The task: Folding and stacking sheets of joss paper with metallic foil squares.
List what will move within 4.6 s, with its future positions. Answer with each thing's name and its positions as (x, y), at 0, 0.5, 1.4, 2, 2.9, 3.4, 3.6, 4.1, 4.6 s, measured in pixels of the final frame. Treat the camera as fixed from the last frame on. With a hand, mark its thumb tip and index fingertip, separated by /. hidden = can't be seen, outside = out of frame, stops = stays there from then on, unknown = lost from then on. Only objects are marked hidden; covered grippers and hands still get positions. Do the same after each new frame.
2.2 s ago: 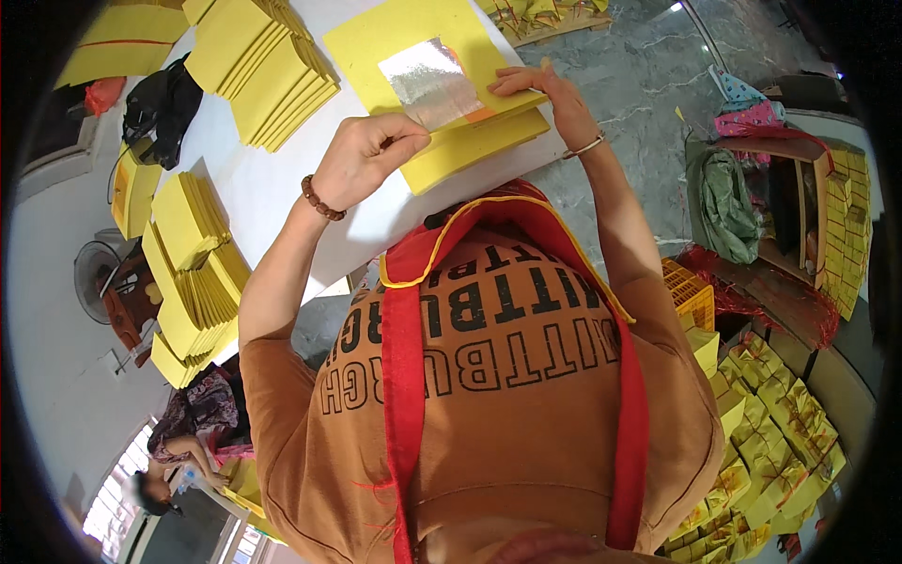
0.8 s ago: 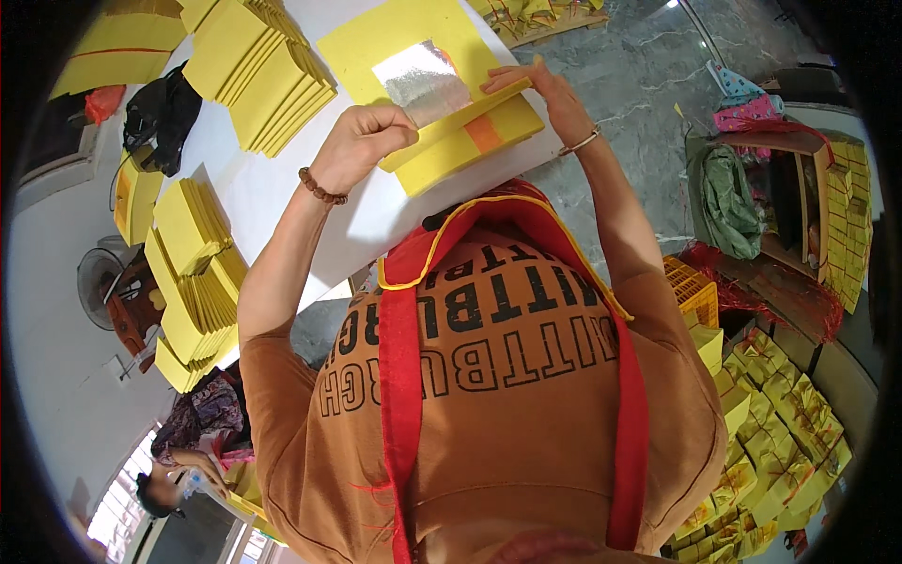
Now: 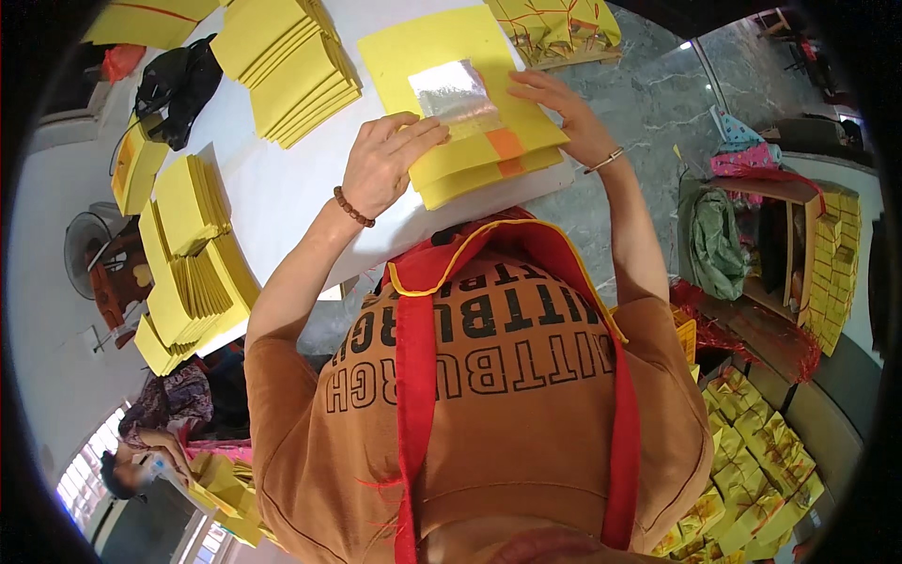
yellow joss paper bunch with foil square: (454, 93) (240, 241) (297, 210) (299, 204) (292, 206) (298, 202) stops
left hand: (428, 158)/(443, 130) (278, 260)/(269, 247) (304, 214)/(304, 212) (302, 205)/(293, 205) (303, 198)/(285, 178) (357, 207)/(340, 172) (357, 214)/(342, 174) (318, 199)/(313, 169) (334, 231)/(315, 188)
right hand: (529, 125)/(513, 97) (349, 207)/(316, 190) (365, 205)/(371, 178) (359, 192)/(358, 164) (363, 190)/(362, 166) (359, 194)/(358, 167) (350, 234)/(333, 205) (351, 263)/(333, 231) (371, 247)/(358, 211)

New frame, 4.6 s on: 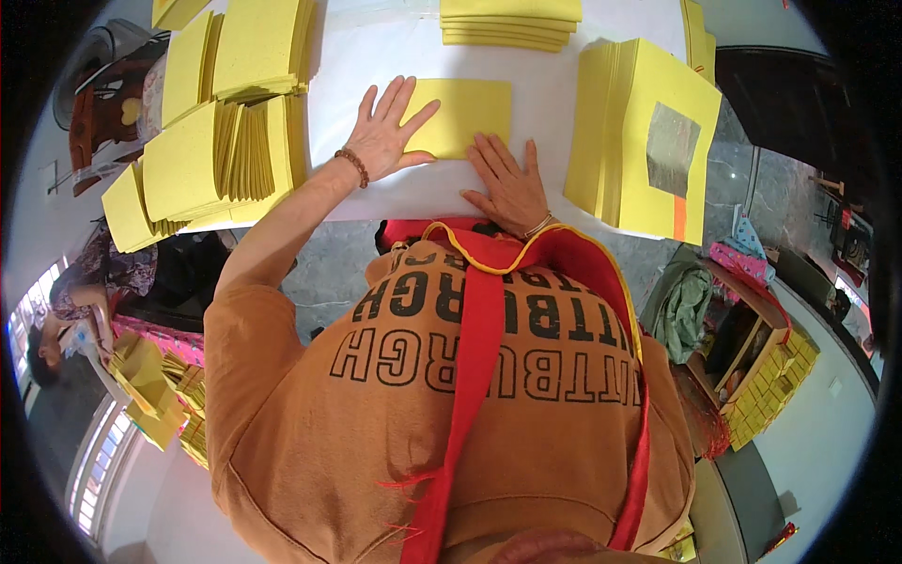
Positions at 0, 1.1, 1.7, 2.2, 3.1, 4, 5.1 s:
yellow joss paper bunch with foil square: (451, 118) outside outside outside stops
left hand: (431, 157)/(439, 102) (487, 1)/outside (475, 38)/outside (464, 19)/outside (645, 214)/(649, 201) (654, 200)/(664, 186) (629, 191)/(664, 166)
right hand: (465, 194)/(471, 151) (489, 186)/(500, 144) (488, 204)/(493, 153) (702, 240)/(700, 202) (721, 197)/(674, 182) (674, 192)/(674, 169) (682, 182)/(677, 164)

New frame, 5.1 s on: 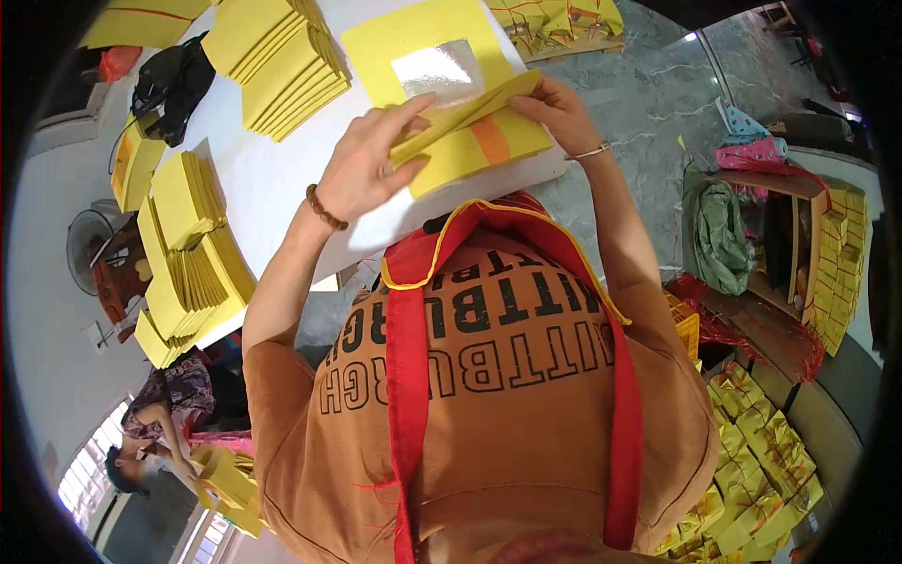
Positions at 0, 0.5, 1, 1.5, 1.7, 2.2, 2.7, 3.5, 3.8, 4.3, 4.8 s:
yellow joss paper bunch with foil square: (434, 75) (318, 141) (316, 221) (308, 198) (304, 195) (306, 195) (296, 198) (297, 194) (286, 196) (297, 193) (287, 193)
left hand: (422, 158)/(436, 109) (314, 199)/(309, 171) (318, 262)/(317, 246) (298, 217)/(299, 214) (296, 209)/(296, 211) (296, 199)/(293, 203) (314, 196)/(301, 176) (345, 208)/(336, 170) (302, 198)/(295, 164) (337, 231)/(310, 179) (313, 211)/(310, 180)
right hand: (514, 102)/(503, 90) (419, 133)/(377, 122) (374, 228)/(354, 220) (359, 197)/(370, 187) (349, 185)/(362, 166) (349, 183)/(354, 157) (352, 183)/(355, 159) (336, 249)/(318, 212) (334, 250)/(318, 210) (344, 230)/(339, 188) (362, 183)/(364, 145)

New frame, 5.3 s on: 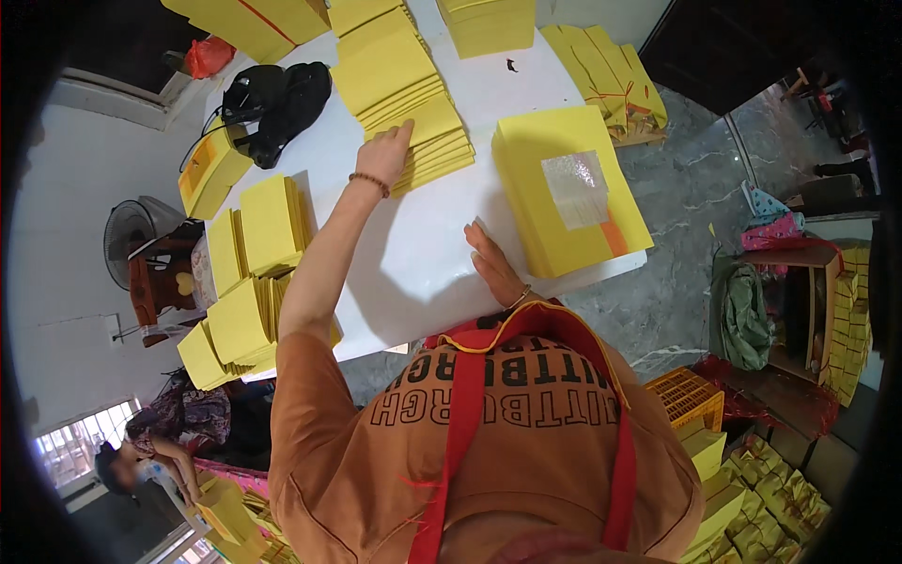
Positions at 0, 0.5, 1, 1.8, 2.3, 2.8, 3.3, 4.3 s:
yellow joss paper bunch with foil square: (574, 189) (574, 189) (574, 189) (582, 185) (579, 182) (575, 178) (574, 178) (430, 261)
left hand: (400, 146)/(406, 115) (416, 168)/(424, 126) (407, 168)/(414, 116) (575, 250)/(575, 237) (564, 232)/(560, 235) (559, 220)/(555, 227) (541, 234)/(555, 206) (407, 297)/(406, 289)
right hand: (472, 259)/(471, 230) (464, 272)/(461, 236) (628, 223)/(605, 197) (654, 182)/(605, 192) (653, 181)/(606, 193) (634, 189)/(606, 191) (616, 211)/(608, 189) (472, 284)/(461, 271)

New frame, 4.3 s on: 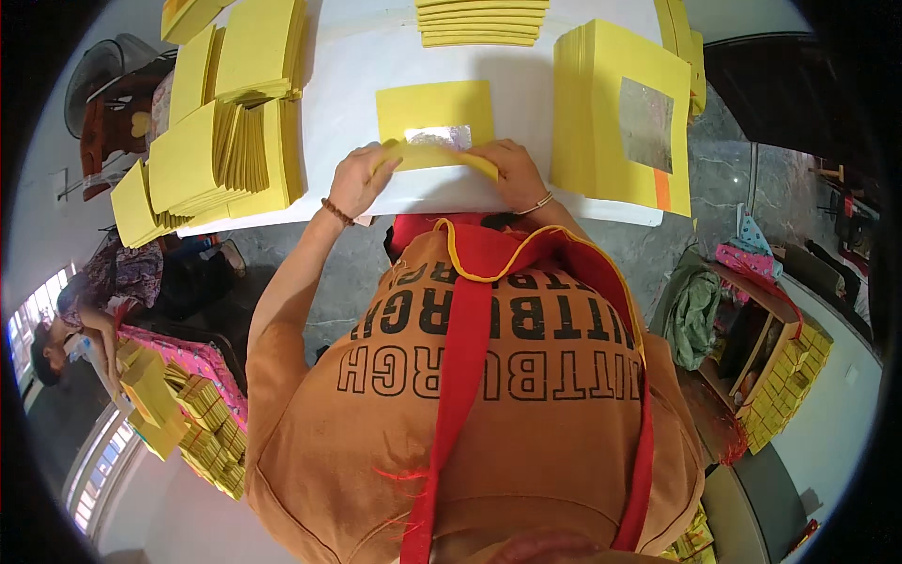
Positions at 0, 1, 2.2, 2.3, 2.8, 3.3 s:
yellow joss paper bunch with foil square: (437, 130) (437, 120) (435, 118) (435, 120) (434, 118) (431, 111)
left hand: (395, 163)/(395, 155) (395, 115)/(381, 121) (450, 139)/(459, 106) (443, 126)/(451, 97) (434, 165)/(431, 104) (432, 144)/(446, 117)
right hand: (476, 170)/(469, 152) (470, 131)/(482, 103) (421, 180)/(427, 136) (419, 177)/(424, 135) (427, 174)/(435, 127) (462, 133)/(471, 103)

